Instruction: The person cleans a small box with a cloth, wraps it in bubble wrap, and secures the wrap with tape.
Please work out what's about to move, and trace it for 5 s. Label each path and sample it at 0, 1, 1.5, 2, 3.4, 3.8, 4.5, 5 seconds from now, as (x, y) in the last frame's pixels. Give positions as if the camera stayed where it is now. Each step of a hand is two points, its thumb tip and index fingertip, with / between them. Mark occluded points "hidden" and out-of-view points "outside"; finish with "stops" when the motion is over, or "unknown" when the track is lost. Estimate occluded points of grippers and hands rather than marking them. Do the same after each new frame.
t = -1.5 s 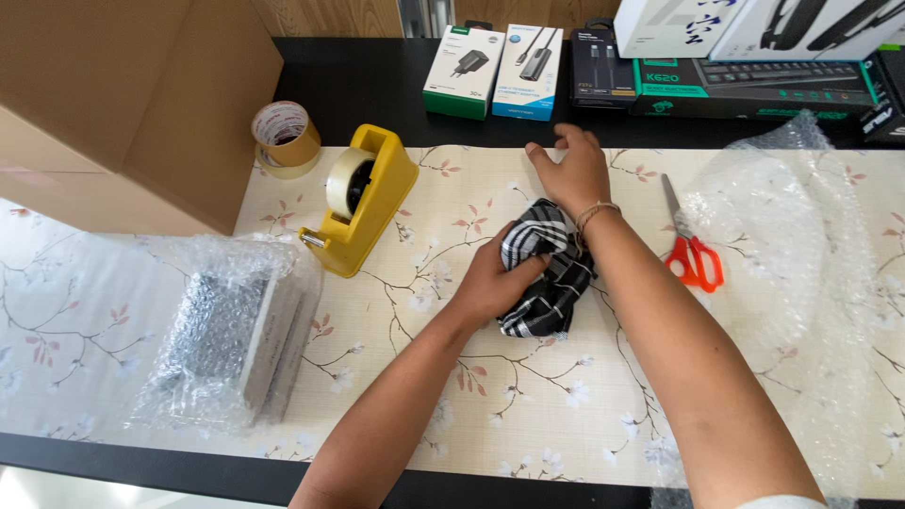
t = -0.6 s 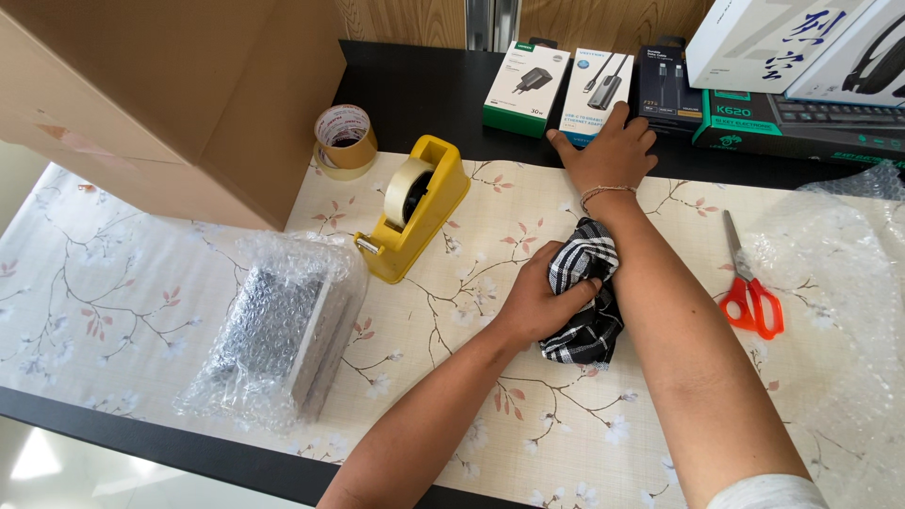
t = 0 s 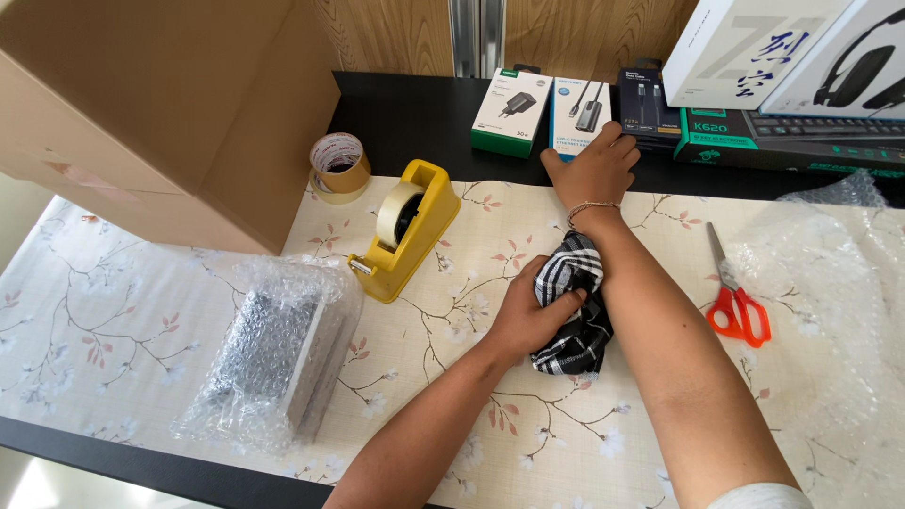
black and white plaid cloth: (573, 307) (562, 284) (665, 289) (625, 314) (659, 294) (663, 297) (635, 320) (678, 311)
white and blue Ethernet adapter box: (580, 117) (604, 329) (601, 342) (588, 329) (594, 308) (603, 292) (609, 302) (608, 293)
left hand: (579, 300)/(571, 281) (556, 257)/(531, 250) (631, 338)/(608, 267) (598, 370)/(572, 289) (579, 341)/(597, 292) (578, 331)/(596, 291) (580, 342)/(600, 298) (564, 331)/(590, 294)
right hand: (550, 155)/(604, 138) (653, 361)/(642, 285) (668, 312)/(675, 283) (632, 340)/(637, 310) (645, 325)/(649, 305) (651, 317)/(663, 303) (607, 341)/(628, 328) (668, 310)/(694, 288)

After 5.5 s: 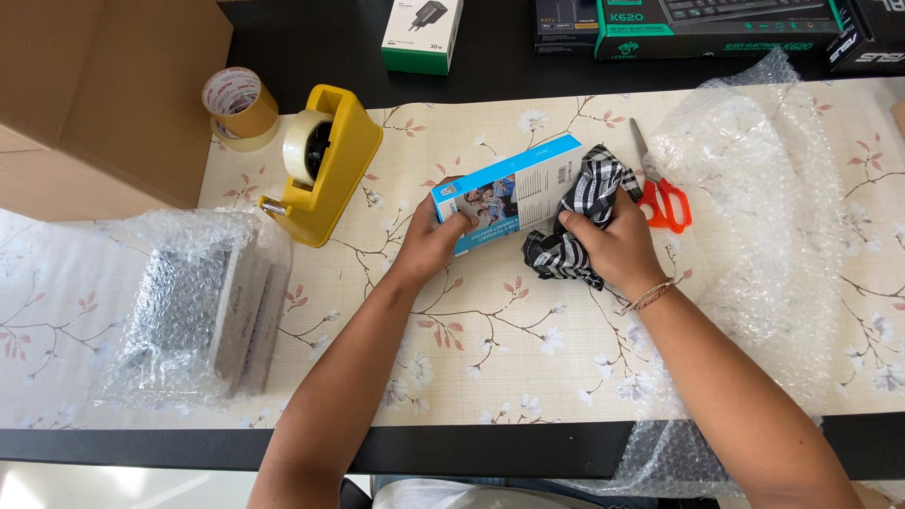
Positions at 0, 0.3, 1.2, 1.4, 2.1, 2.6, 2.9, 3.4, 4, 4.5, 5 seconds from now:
black and white plaid cloth: (583, 216) (583, 216) (607, 233) (602, 239) (673, 245) (584, 267) (571, 261) (564, 264) (594, 255) (605, 214) (592, 240)
white and blue Ethernet adapter box: (508, 194) (500, 190) (501, 195) (507, 200) (531, 186) (543, 191) (540, 201) (532, 203) (522, 201) (518, 201) (509, 192)
left hand: (472, 222)/(476, 185) (468, 205)/(464, 174) (447, 209)/(452, 170) (454, 207)/(452, 163) (484, 220)/(527, 216) (488, 225)/(534, 225) (492, 224)/(538, 228) (483, 223)/(528, 227) (476, 223)/(515, 222) (469, 224)/(479, 176) (483, 202)/(443, 142)
right hand: (568, 215)/(580, 200) (572, 210)/(585, 193) (589, 219)/(590, 191) (573, 234)/(574, 199) (655, 227)/(644, 189) (568, 303)/(587, 280) (557, 302)/(565, 271) (553, 302)/(554, 276) (582, 264)/(590, 254) (609, 184)/(616, 183) (577, 221)/(585, 230)

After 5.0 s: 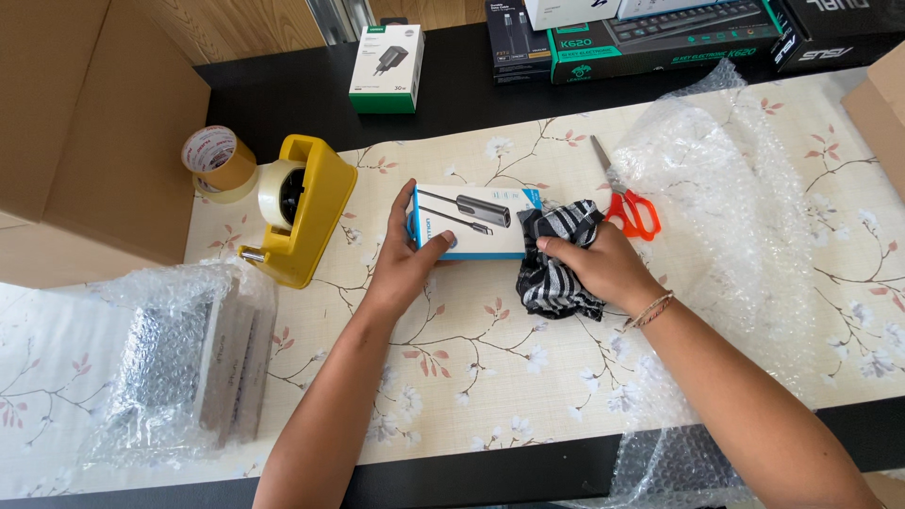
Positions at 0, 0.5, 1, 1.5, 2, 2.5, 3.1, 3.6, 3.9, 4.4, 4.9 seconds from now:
black and white plaid cloth: (560, 260) (515, 260) (485, 296) (490, 294) (477, 290) (483, 298) (555, 295) (638, 274) (629, 283) (794, 253) (860, 195)
white and blue Ethernet adapter box: (477, 222) (477, 259) (470, 261) (479, 278) (477, 281) (479, 284) (481, 292) (490, 279) (486, 275) (487, 268) (489, 253)
left hand: (450, 235)/(410, 181) (430, 218)/(447, 194) (421, 210)/(456, 205) (435, 216)/(460, 220) (441, 217)/(462, 224) (440, 215)/(462, 223) (450, 232)/(454, 231) (456, 238)/(447, 206) (500, 354)/(465, 233) (499, 346)/(475, 237) (496, 319)/(480, 245)
right hand: (542, 243)/(553, 251) (498, 275)/(523, 273) (482, 316)/(516, 316) (500, 314)/(537, 315) (495, 308)/(530, 307) (500, 311)/(534, 309) (567, 284)/(582, 289) (658, 268)/(648, 246) (668, 269)/(668, 241) (824, 247)/(830, 208) (885, 185)/(890, 170)

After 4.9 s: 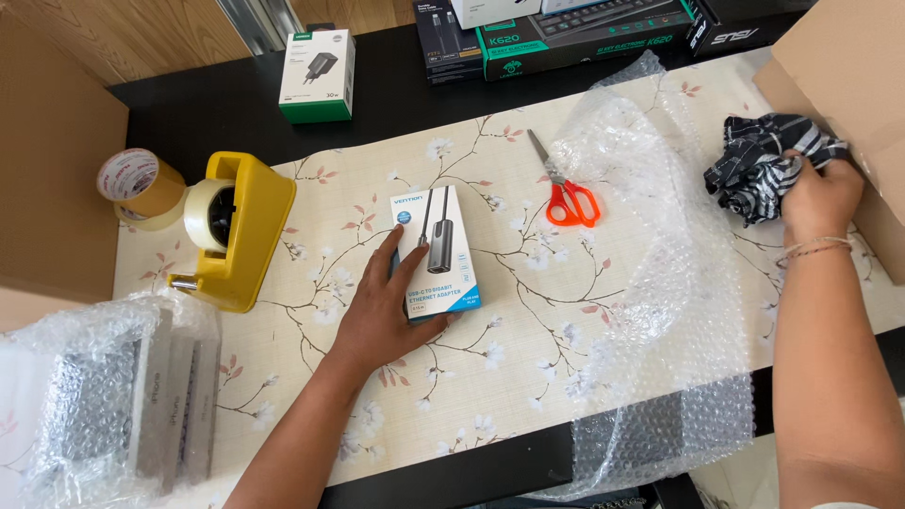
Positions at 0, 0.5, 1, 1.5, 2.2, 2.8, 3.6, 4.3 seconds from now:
black and white plaid cloth: (768, 164) (758, 185) stops
clear bubble wrap sheet: (658, 276) (658, 276) (647, 273) (650, 277) (603, 278) (548, 336) (518, 330) (517, 320)
left hand: (448, 318)/(425, 246) (447, 315)/(421, 246) (496, 313)/(453, 241) (610, 318)/(591, 259) (466, 235)/(398, 165) (367, 345)/(351, 376) (338, 281)/(336, 269) (316, 296)/(327, 274)
right hand: (793, 153)/(796, 138) (687, 173)/(701, 155) (658, 167)/(673, 159) (643, 164)/(680, 155) (662, 144)/(650, 124) (536, 225)/(531, 197) (628, 298)/(625, 270) (582, 204)/(591, 169)

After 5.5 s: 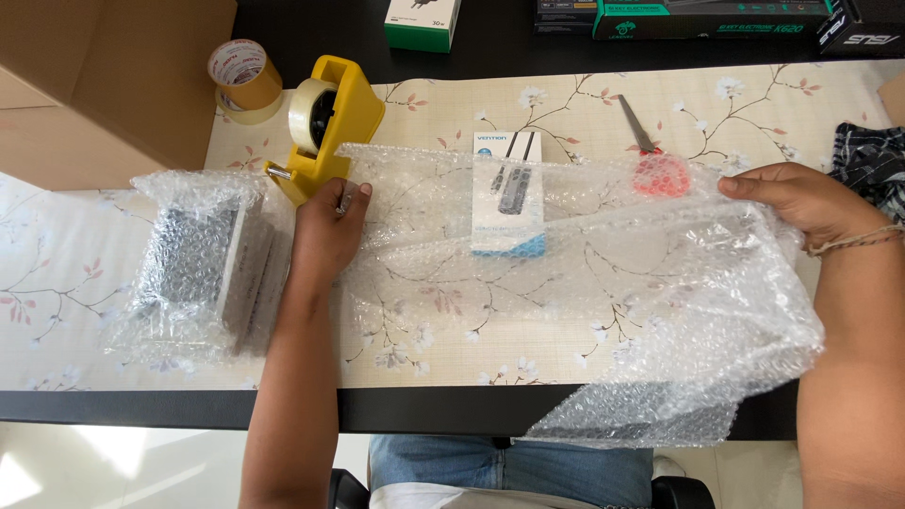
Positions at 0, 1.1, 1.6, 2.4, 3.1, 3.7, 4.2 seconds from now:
white and blue Ethernet adapter box: (508, 194) (508, 194) (508, 194) (508, 194) (508, 194) (505, 195) (527, 151)
clear bubble wrap sheet: (587, 276) (569, 292) (569, 289) (568, 288) (567, 290) (560, 295) (549, 291)
left hand: (362, 188)/(352, 213) (515, 325)/(510, 293) (504, 338)/(499, 332) (477, 199)/(459, 167) (495, 232)/(458, 185) (560, 347)/(536, 276) (556, 341)/(539, 273)
right hand: (717, 179)/(717, 189) (601, 238)/(605, 245) (581, 270)/(600, 184) (556, 236)/(588, 177) (565, 217)/(587, 162) (514, 165)/(524, 134) (540, 119)/(550, 89)

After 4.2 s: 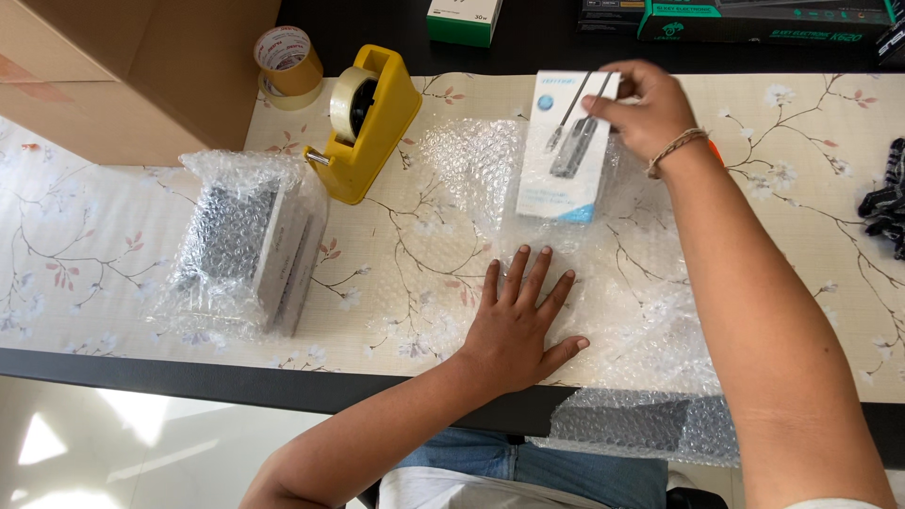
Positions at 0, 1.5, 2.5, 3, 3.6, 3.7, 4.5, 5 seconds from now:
white and blue Ethernet adapter box: (566, 147) (562, 189) (545, 189) (541, 199) stops
left hand: (586, 340)/(571, 271) (509, 217)/(512, 178) (533, 209)/(506, 170) (533, 214)/(501, 165) unknown
right hand: (581, 115)/(594, 84) (595, 136)/(600, 118) (569, 133)/(577, 116) (580, 179)/(595, 150) (606, 248)/(627, 164) (610, 249)/(627, 163) (645, 229)/(705, 190) (649, 226)/(701, 162)

